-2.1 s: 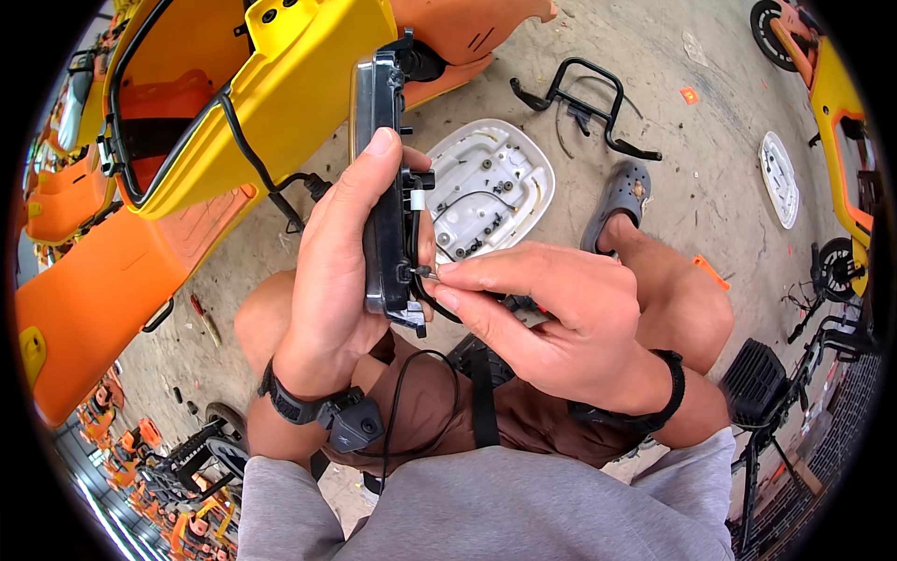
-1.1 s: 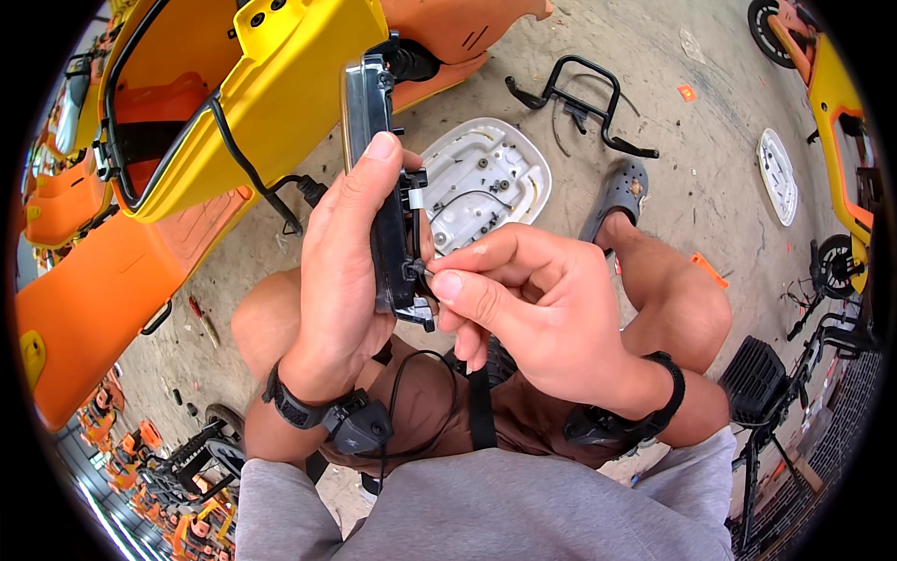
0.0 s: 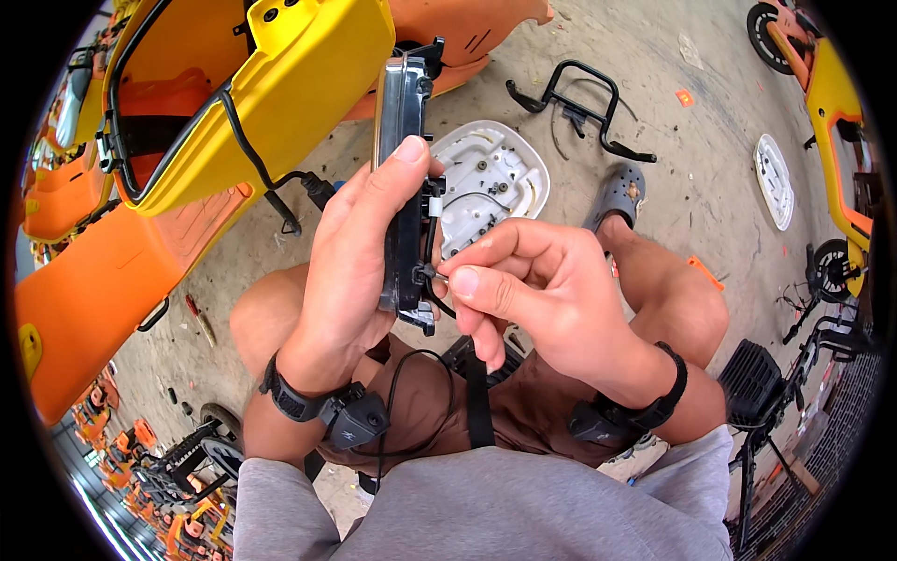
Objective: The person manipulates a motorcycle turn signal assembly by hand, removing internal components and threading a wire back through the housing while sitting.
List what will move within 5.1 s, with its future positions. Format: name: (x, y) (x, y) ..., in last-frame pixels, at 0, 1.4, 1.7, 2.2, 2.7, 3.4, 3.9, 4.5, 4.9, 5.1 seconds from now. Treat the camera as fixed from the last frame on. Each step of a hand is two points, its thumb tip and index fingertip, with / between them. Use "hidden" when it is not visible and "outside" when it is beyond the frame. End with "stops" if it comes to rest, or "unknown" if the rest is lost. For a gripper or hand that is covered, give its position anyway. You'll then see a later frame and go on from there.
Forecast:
black turn signal assembly with clear lens: (408, 192) (387, 181) (404, 186) (404, 196) (405, 206) (399, 207) (391, 203) (391, 213) (382, 202) (385, 199)
small metal screwdriver bit with dark tip: (440, 276) (486, 246) (505, 234) (496, 255) (485, 287) (486, 294) (483, 297) (477, 266) stops
left hand: (401, 140)/(438, 175) (418, 183)/(427, 169) (461, 240)/(432, 175) (470, 263)/(433, 176) (458, 321)/(433, 195) (457, 339)/(433, 211) (452, 337)/(428, 213) (436, 298)/(434, 213) (446, 298)/(427, 205) (453, 301)/(430, 205)
right hand: (462, 275)/(455, 282) (505, 251)/(465, 235) (519, 231)/(493, 199) (496, 262)/(484, 238) (492, 290)/(487, 274) (509, 292)/(495, 272) (512, 295)/(495, 264) (486, 273)/(439, 260) (488, 258)/(440, 264) (492, 256)/(445, 266)

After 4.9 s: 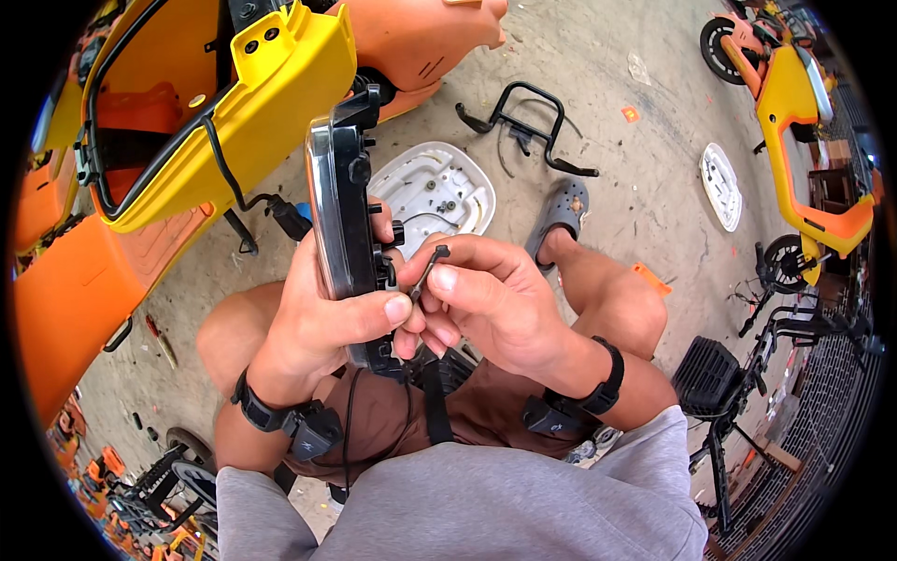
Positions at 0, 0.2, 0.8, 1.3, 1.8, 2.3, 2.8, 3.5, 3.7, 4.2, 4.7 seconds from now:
left hand: (405, 304)/(384, 226) (410, 307)/(387, 226) (422, 319)/(390, 232) (419, 317)/(390, 230) (422, 314)/(377, 224) (425, 318)/(375, 224) (425, 320)/(374, 222) (422, 322)/(368, 226) (423, 321)/(368, 226) (419, 307)/(367, 222) (422, 310)/(374, 225)

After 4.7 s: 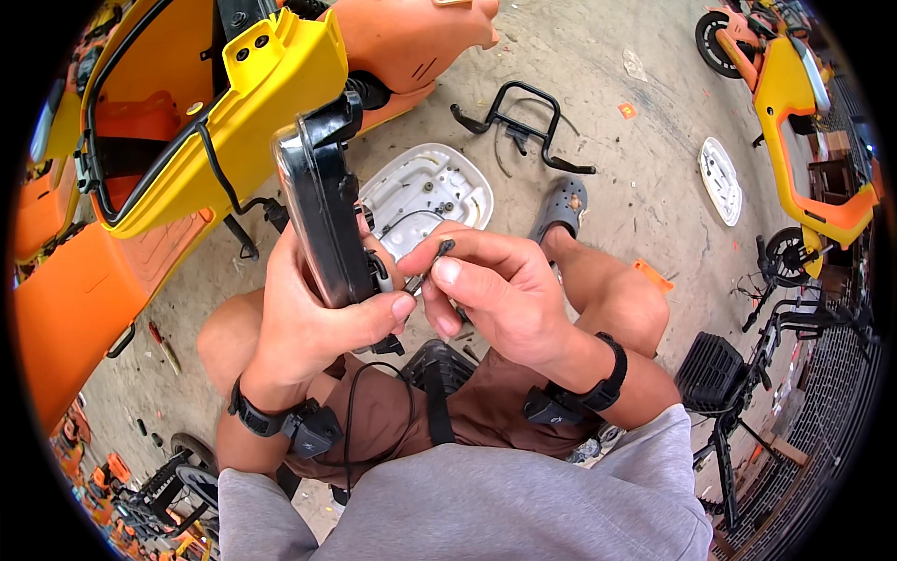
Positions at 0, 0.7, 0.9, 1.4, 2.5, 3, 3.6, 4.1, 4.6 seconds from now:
black turn signal assembly with clear lens: (329, 213) (327, 220) (328, 224) (325, 219) (338, 224) (337, 226) (351, 222) (344, 231) (338, 243)
small metal screwdriver bit with dark tip: (430, 266) (426, 265) (426, 267) (424, 265) (430, 270) (431, 270) (464, 242) (414, 291) (409, 297)
left hand: (412, 308)/(365, 225) (415, 311)/(357, 221) (417, 314)/(358, 221) (414, 312)/(357, 224) (426, 317)/(367, 230) (422, 315)/(362, 223) (302, 171)/(382, 201) (296, 172)/(386, 210) (304, 175)/(388, 218)
right hand: (443, 264)/(402, 271) (437, 274)/(397, 257) (438, 265)/(398, 270) (441, 266)/(398, 269) (441, 262)/(402, 280) (442, 262)/(400, 277) (469, 268)/(453, 210) (438, 300)/(420, 279) (431, 304)/(415, 283)

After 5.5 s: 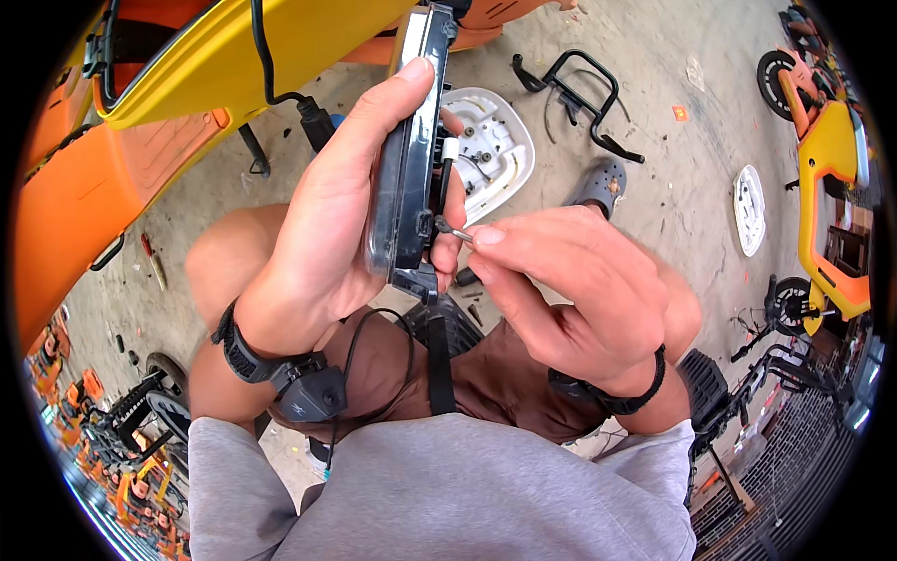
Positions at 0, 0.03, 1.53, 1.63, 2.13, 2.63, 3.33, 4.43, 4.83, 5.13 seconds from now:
black turn signal assembly with clear lens: (413, 154) (413, 155) (418, 144) (418, 146) (425, 159) (429, 157) (427, 162) (433, 183) (399, 171) (394, 169)
small metal screwdriver bit with dark tip: (461, 236) (461, 235) (450, 239) (446, 240) (441, 241) (459, 246) (445, 247) (477, 307) (468, 285) (469, 241)
left hand: (395, 65)/(468, 132) (396, 65)/(468, 132) (412, 71)/(443, 129) (414, 73)/(445, 133) (435, 79)/(467, 151) (441, 74)/(467, 149) (423, 75)/(476, 146) (428, 85)/(486, 169) (391, 75)/(459, 148) (385, 71)/(449, 142)
right hand: (479, 259)/(492, 233) (478, 259)/(492, 235) (469, 252)/(459, 242) (465, 258)/(460, 242) (469, 261)/(476, 240) (499, 222)/(460, 253) (472, 261)/(473, 247) (514, 294)/(490, 283) (483, 305)/(458, 256) (479, 270)/(470, 229)

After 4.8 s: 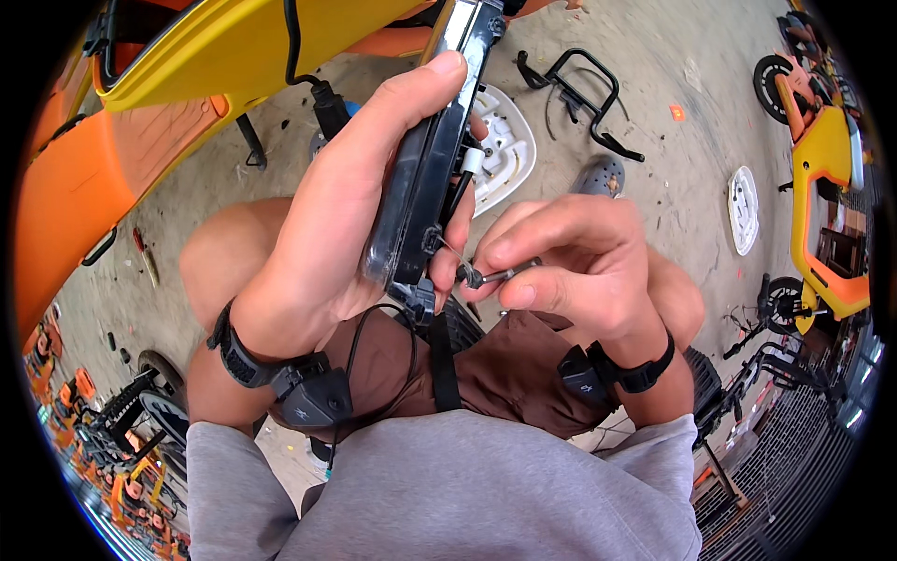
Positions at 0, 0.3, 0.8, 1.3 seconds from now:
small metal screwdriver bit with dark tip: (502, 273) (502, 230) (490, 245) (486, 243)
left hand: (429, 58)/(487, 137) (421, 54)/(477, 130) (429, 56)/(477, 125) (464, 65)/(477, 134)
right hand: (515, 294)/(492, 244) (510, 258)/(504, 217) (502, 255)/(514, 227) (498, 250)/(511, 229)

